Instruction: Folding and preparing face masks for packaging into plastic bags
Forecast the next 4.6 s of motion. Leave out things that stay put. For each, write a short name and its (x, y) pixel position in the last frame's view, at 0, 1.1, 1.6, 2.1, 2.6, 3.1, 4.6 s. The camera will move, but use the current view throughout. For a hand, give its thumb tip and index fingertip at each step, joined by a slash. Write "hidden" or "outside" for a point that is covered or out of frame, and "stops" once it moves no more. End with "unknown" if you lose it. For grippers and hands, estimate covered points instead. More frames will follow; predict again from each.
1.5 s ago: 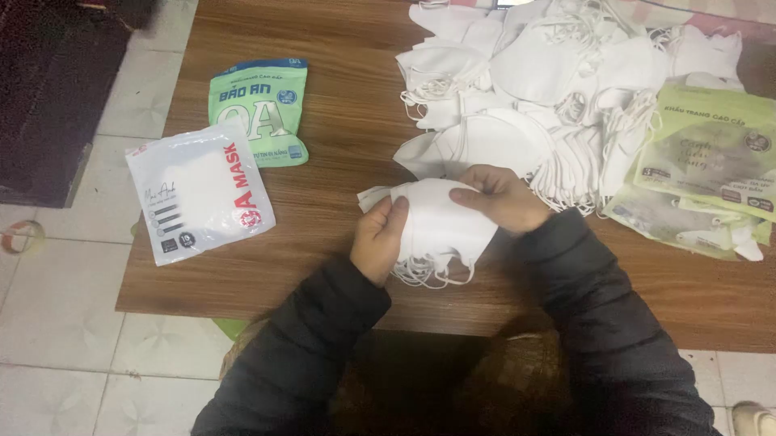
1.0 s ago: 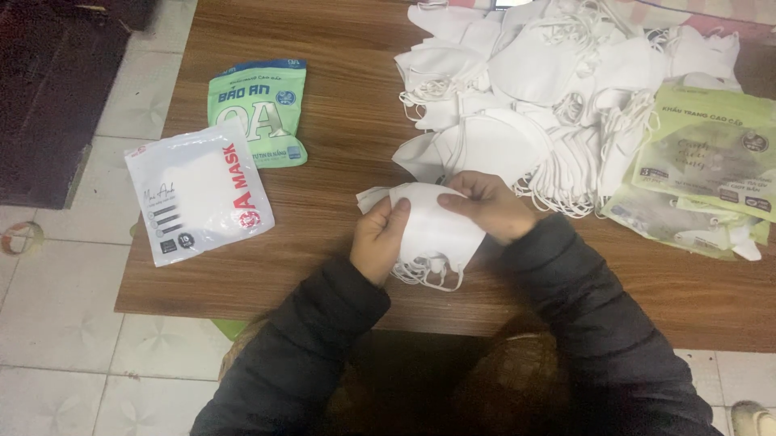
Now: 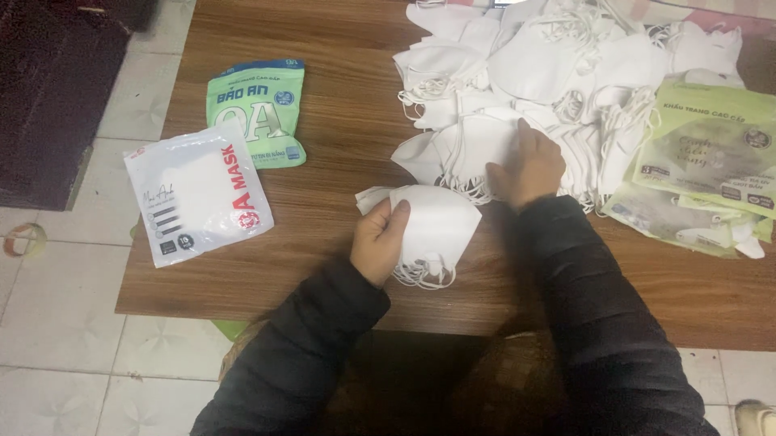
white face mask: (497, 143) (450, 220) (441, 226) stops
right hand: (488, 165)/(524, 119) (449, 198)/(449, 200) (442, 203)/(446, 204) (434, 206)/(439, 203) (489, 159)/(499, 139) (490, 166)/(521, 123) (483, 168)/(507, 141)

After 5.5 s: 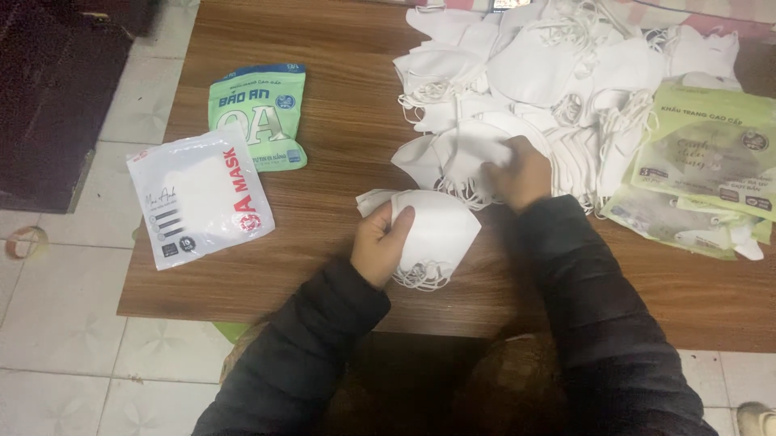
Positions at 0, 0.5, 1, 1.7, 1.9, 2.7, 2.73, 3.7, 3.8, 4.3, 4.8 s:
white face mask: (485, 151) (490, 136) (447, 222) (440, 224) (437, 227) (437, 227) (437, 227) (436, 228) (436, 227) hidden hidden
white face mask: hidden hidden hidden hidden hidden (485, 149) (485, 148) (485, 136) (483, 136) (456, 209) (445, 224)
left hand: (410, 202)/(419, 210) (410, 203)/(420, 208) (405, 197)/(417, 205) (398, 191)/(419, 203) (411, 198)/(419, 204) (409, 200)/(419, 207) (409, 200)/(419, 207) (409, 202)/(419, 208) (409, 201)/(419, 209) (407, 199)/(418, 207) (405, 191)/(418, 210)
right hand: (487, 167)/(502, 146) (517, 128)/(519, 127) (453, 197)/(454, 199) (441, 197)/(441, 199) (444, 201)/(444, 205) (487, 171)/(514, 132) (486, 171)/(514, 132) (512, 127)/(517, 125) (516, 127)/(518, 123) (468, 178)/(465, 179) (451, 198)/(451, 195)

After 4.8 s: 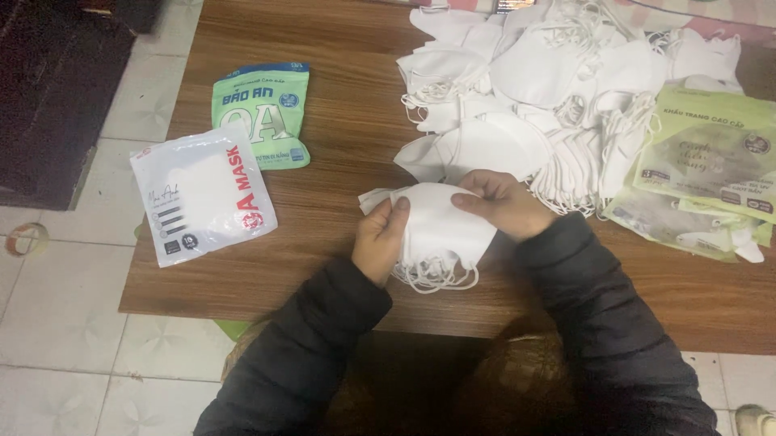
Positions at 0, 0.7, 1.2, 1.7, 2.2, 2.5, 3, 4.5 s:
white face mask: hidden (496, 144) (491, 147) (489, 149) (499, 140) (462, 207) (450, 218) (444, 226)
left hand: (408, 190)/(421, 210) (411, 198)/(420, 207) (411, 200)/(420, 210) (414, 201)/(423, 209) (412, 201)/(421, 207) (409, 198)/(420, 206) (408, 196)/(418, 201) (412, 217)/(406, 179)
right hand: (453, 199)/(453, 196) (493, 161)/(495, 160) (492, 177)/(517, 135) (502, 160)/(512, 147) (527, 128)/(527, 125) (472, 184)/(473, 183) (463, 202)/(466, 202) (489, 168)/(504, 138)

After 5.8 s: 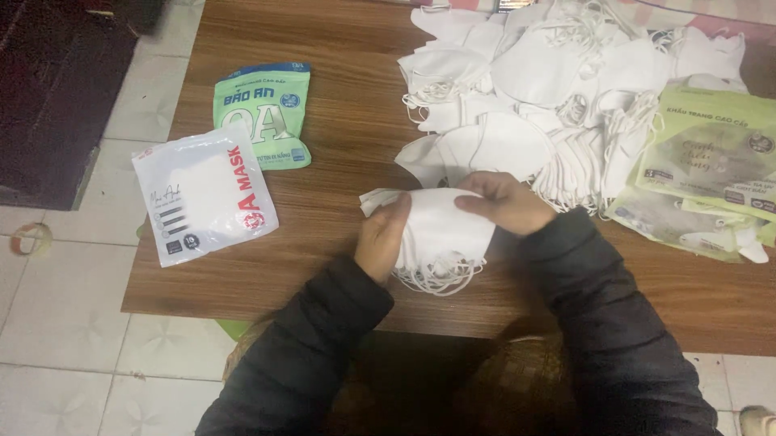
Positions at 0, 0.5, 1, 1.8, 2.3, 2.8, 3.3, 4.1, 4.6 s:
stack of white face masks: (430, 240) (429, 239) (422, 243) (502, 169) (518, 169) stops
white face mask: (446, 225) (434, 226) (367, 176) (376, 179) (412, 212) (406, 208) (409, 220) hidden hidden
white face mask: hidden hidden hidden hidden (509, 168) (471, 199) (446, 232) (440, 237) (429, 224)
left hand: (417, 195)/(434, 215) (407, 205)/(406, 201) (346, 178)/(343, 163) (363, 181)/(364, 170) (391, 196)/(400, 193) (395, 195)/(401, 190) (412, 205)/(425, 200) (420, 214)/(429, 201) (411, 209)/(420, 201)
right hand: (456, 201)/(452, 199) (465, 177)/(462, 180) (413, 236)/(416, 185) (499, 172)/(523, 131) (516, 162)/(525, 140) (477, 181)/(476, 175) (443, 209)/(444, 201) (435, 214)/(435, 205) (493, 180)/(505, 147)

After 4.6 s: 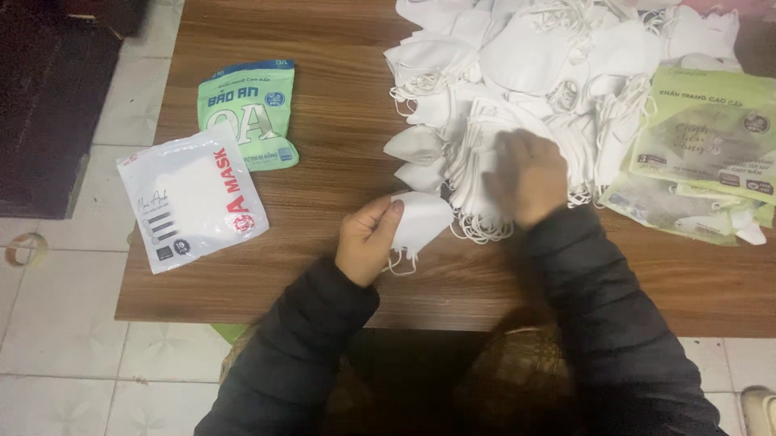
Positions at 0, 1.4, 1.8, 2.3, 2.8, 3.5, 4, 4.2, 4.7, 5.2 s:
white face mask: (420, 222) (418, 223) (418, 224) (418, 224) (418, 223) (414, 219) (401, 216) hidden hidden hidden
white face mask: (490, 184) (490, 184) (490, 184) (490, 184) (491, 184) (480, 185) (443, 224) (439, 228) (429, 237) (422, 225)
right hand: (485, 173)/(495, 139) (487, 179)/(499, 158) (487, 181)/(497, 158) (485, 181)/(498, 151) (485, 180)/(496, 157) (490, 163)/(491, 158) (440, 201)/(442, 194) (439, 205)/(440, 196) (421, 213)/(423, 204) (468, 182)/(475, 156)

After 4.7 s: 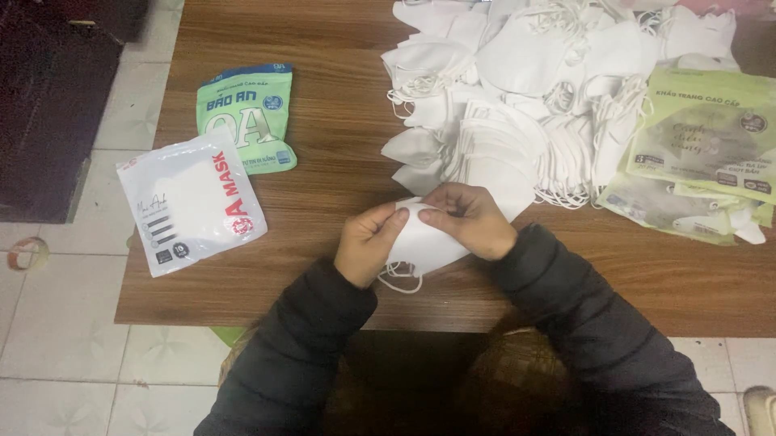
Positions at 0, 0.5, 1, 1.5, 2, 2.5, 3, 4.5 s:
white face mask: (427, 239) (419, 227) (419, 226) (419, 226) (418, 227) (412, 223) (399, 221) hidden
white face mask: hidden (487, 186) (487, 186) (487, 186) (487, 187) (473, 186) (444, 237) (422, 230)
right hand: (419, 214)/(421, 206) (465, 184)/(472, 157) (480, 187)/(498, 142) (477, 187)/(497, 147) (486, 183)/(498, 164) (481, 169)/(486, 162) (442, 207)/(443, 199) (474, 191)/(484, 154)

